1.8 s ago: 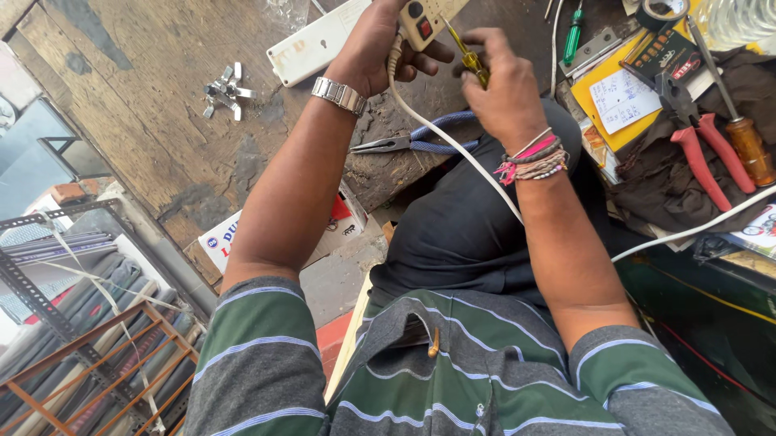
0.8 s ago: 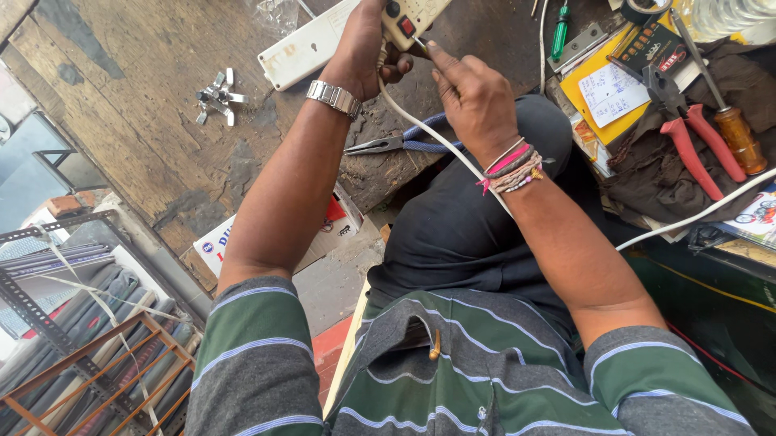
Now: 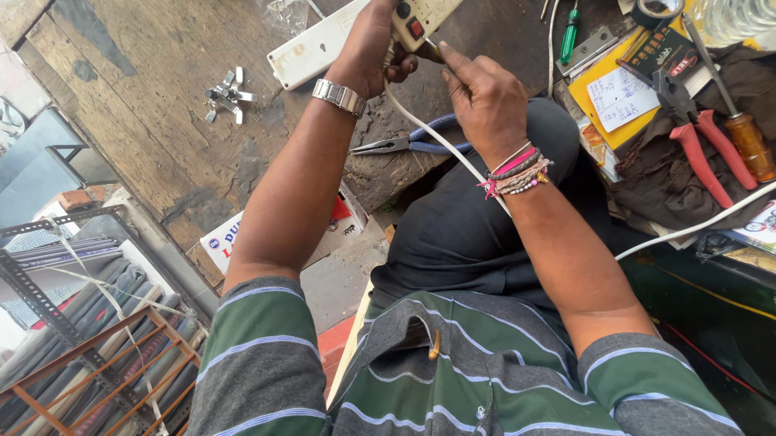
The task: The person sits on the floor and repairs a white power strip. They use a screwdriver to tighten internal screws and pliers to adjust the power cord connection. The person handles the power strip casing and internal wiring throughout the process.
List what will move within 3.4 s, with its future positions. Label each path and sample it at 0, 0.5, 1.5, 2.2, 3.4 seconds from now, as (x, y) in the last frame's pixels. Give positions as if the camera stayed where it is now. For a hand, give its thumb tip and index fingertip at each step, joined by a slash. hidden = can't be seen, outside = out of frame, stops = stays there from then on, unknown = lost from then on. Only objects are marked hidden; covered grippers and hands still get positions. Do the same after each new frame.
small yellow screwdriver: (447, 63) (444, 61) (446, 69) (440, 65) (427, 61)
left hand: outside/(410, 31) outside/(408, 30) outside/(411, 29) outside/(425, 23) outside/(430, 22)
right hand: (443, 75)/(442, 46) (438, 69)/(436, 41) (436, 77)/(438, 49) (439, 61)/(431, 53) (419, 72)/(430, 61)

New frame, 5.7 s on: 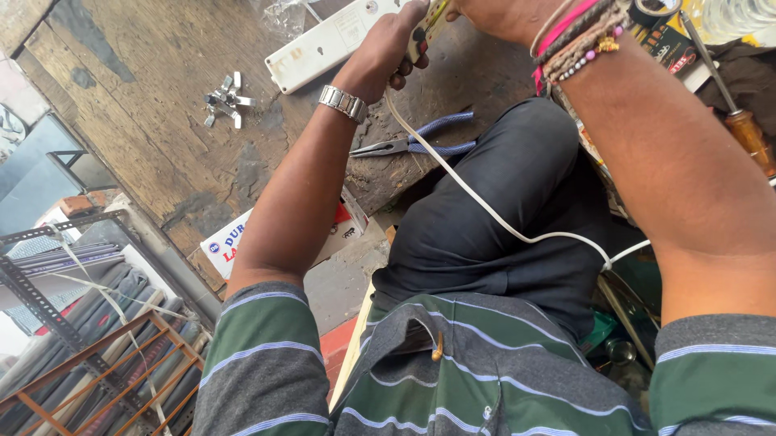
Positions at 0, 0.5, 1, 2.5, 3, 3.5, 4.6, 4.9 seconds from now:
white power strip with cord: (423, 24) (424, 35) (437, 8) (425, 18) (430, 24) (444, 16) stops
red rocker switch: hidden hidden (420, 43) hidden hidden hidden (434, 40) (435, 33)
left hand: (420, 1)/(420, 49) (422, 10)/(426, 45) outside/(423, 39) outside/(418, 47) (424, 4)/(418, 53) outside/(423, 55) outside/(437, 31) outside/(437, 34)

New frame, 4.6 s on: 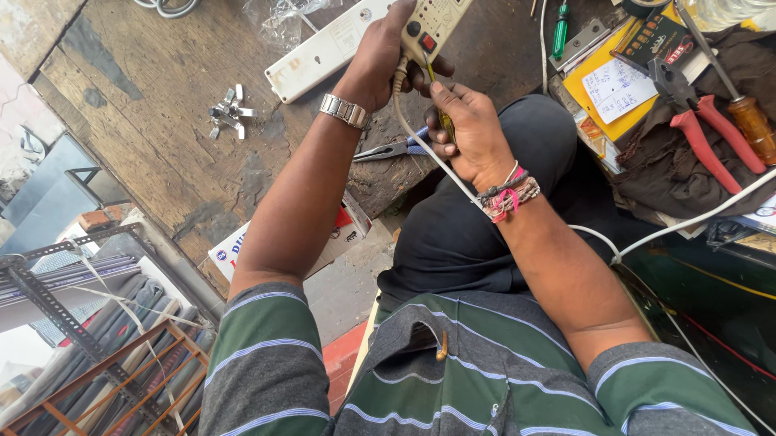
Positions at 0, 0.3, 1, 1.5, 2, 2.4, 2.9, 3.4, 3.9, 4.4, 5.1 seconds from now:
white power strip with cord: (438, 21) (435, 20) (437, 17) (425, 15) (427, 13) (428, 6) (420, 9) (420, 9) (423, 6) (421, 9) (443, 11)
small yellow screwdriver: (438, 97) (435, 83) (429, 81) (464, 59) (452, 48) (430, 34) (463, 50) (454, 54) (454, 51) (454, 63) (455, 79)
red rocker switch: (428, 42) (429, 35) (425, 41) (414, 31) (410, 35) (406, 21) (409, 20) (405, 19) (409, 17) (413, 25) (434, 34)
left hand: outside/(432, 34) outside/(432, 36) outside/(426, 34) outside/(417, 27) outside/(416, 33) outside/(416, 39) outside/(416, 26) outside/(411, 29) outside/(416, 36) outside/(415, 25) outside/(427, 32)
right hand: (438, 89)/(423, 90) (427, 86)/(425, 81) (426, 90)/(423, 91) (459, 68)/(464, 62) (450, 48)/(457, 51) (441, 38)/(447, 49) (454, 58)/(454, 37) (440, 61)/(436, 39) (440, 56)/(444, 31) (447, 70)/(443, 49) (451, 86)/(453, 60)

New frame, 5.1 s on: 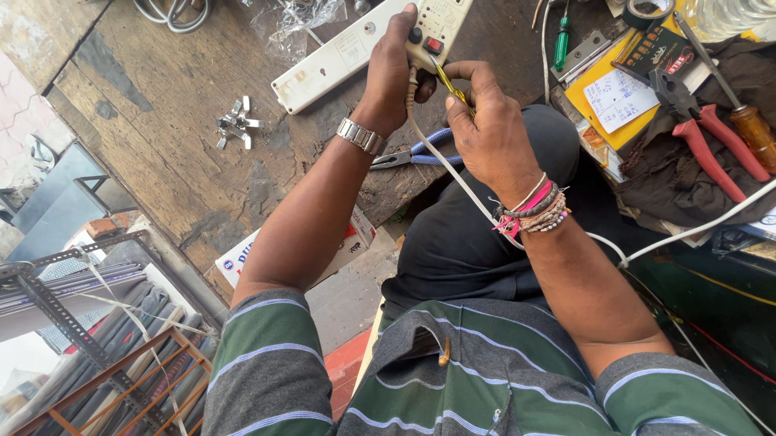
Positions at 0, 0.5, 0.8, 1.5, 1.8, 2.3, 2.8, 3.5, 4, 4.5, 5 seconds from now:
white power strip with cord: (441, 24) (448, 26) (449, 26) (437, 22) (436, 21) (435, 17) (436, 20) (439, 16) (455, 13) (455, 14) (447, 20)
small yellow screwdriver: (453, 90) (455, 91) (455, 91) (471, 85) (466, 84) (450, 51) (471, 58) (489, 55) (451, 71) (447, 77) (469, 63)
red rocker switch: (433, 46) (442, 48) (443, 49) (434, 36) (430, 37) (430, 33) (429, 39) (431, 42) (436, 50) (442, 57) (447, 65)
left hand: (407, 10)/(426, 44) (415, 16)/(437, 41) (415, 18)/(439, 40) (406, 14)/(443, 34) (403, 13)/(441, 31) (405, 14)/(441, 29) (402, 9)/(438, 36) (408, 11)/(429, 39) (433, 28)/(442, 55) (432, 28)/(442, 54) (423, 22)/(429, 47)
right hand: (450, 96)/(451, 71) (450, 97)/(455, 74) (450, 98)/(456, 75) (456, 87)/(471, 78) (462, 90)/(473, 80) (445, 72)/(455, 65) (472, 66)/(473, 50) (450, 59)/(466, 43) (439, 75)/(447, 54) (439, 76)/(452, 57) (449, 68)/(459, 64)

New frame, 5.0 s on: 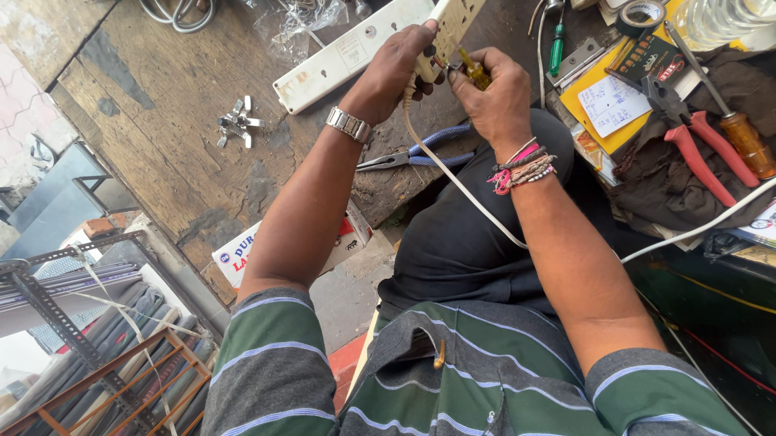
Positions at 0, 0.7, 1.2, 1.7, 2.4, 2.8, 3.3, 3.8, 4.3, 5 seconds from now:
white power strip with cord: (452, 25) (449, 28) (449, 31) (450, 29) (448, 31) (451, 33) (442, 41) (458, 45) (461, 30) (453, 30)
small yellow screwdriver: (473, 68) (475, 83) (448, 86) (475, 64) (490, 46) (482, 54) (493, 60) stops
red rocker switch: (451, 69) (451, 74) (453, 64) (455, 53) (462, 53) (460, 54) (457, 53) (462, 68) (445, 70) hidden
left hand: (429, 26)/(434, 51) (431, 30)/(431, 50) (430, 27)/(434, 46) (427, 25)/(435, 47) (425, 23)/(435, 45) (428, 23)/(439, 50) (423, 23)/(435, 50) (428, 38)/(428, 36) (421, 37)/(403, 24) (451, 65)/(446, 45)
right hand: (453, 72)/(463, 69) (461, 71)/(458, 80) (459, 85)/(449, 63) (454, 62)/(465, 51) (467, 59)/(467, 54) (489, 84)/(507, 32) (569, 407)/(580, 402) (663, 435)/(653, 431) outside/(623, 412) (688, 155)/(715, 131)

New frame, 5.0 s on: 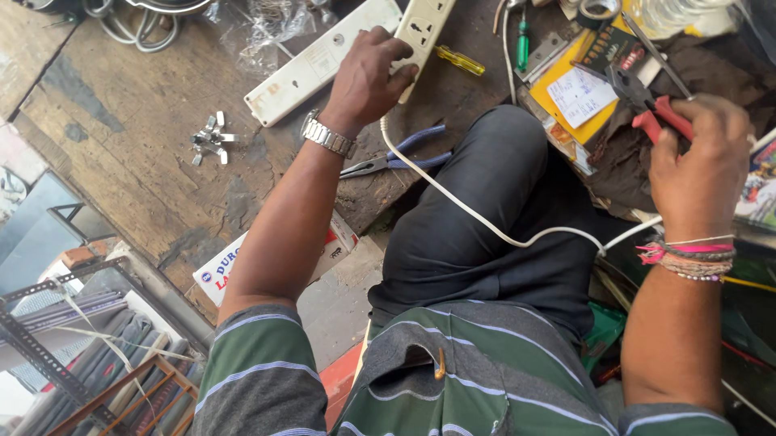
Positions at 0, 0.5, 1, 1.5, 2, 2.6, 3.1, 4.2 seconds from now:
white power strip with cord: (422, 27) (422, 27) (422, 27) (412, 44) (421, 34) (425, 29) (420, 33) (418, 41)
red-handled pliers: (652, 116) (645, 112) (663, 109) (663, 111) (415, 131) (415, 117) (417, 115) (410, 118)
red rocker switch: hidden hidden (381, 72) (389, 67) (393, 57) (398, 63) (394, 60) (395, 58)
left hand: (415, 72)/(407, 52) (390, 74)/(384, 63) (385, 82)/(387, 65) (392, 74)/(395, 57) (394, 66)/(398, 47) (402, 72)/(408, 54) (396, 69)/(399, 50) (396, 61)/(392, 44)
right hand: (650, 140)/(673, 115) (651, 164)/(672, 147) (686, 146)/(695, 139) (641, 156)/(643, 113) (421, 174)/(394, 132) (419, 142)/(395, 116) (426, 131)/(400, 117) (427, 119)/(391, 120)

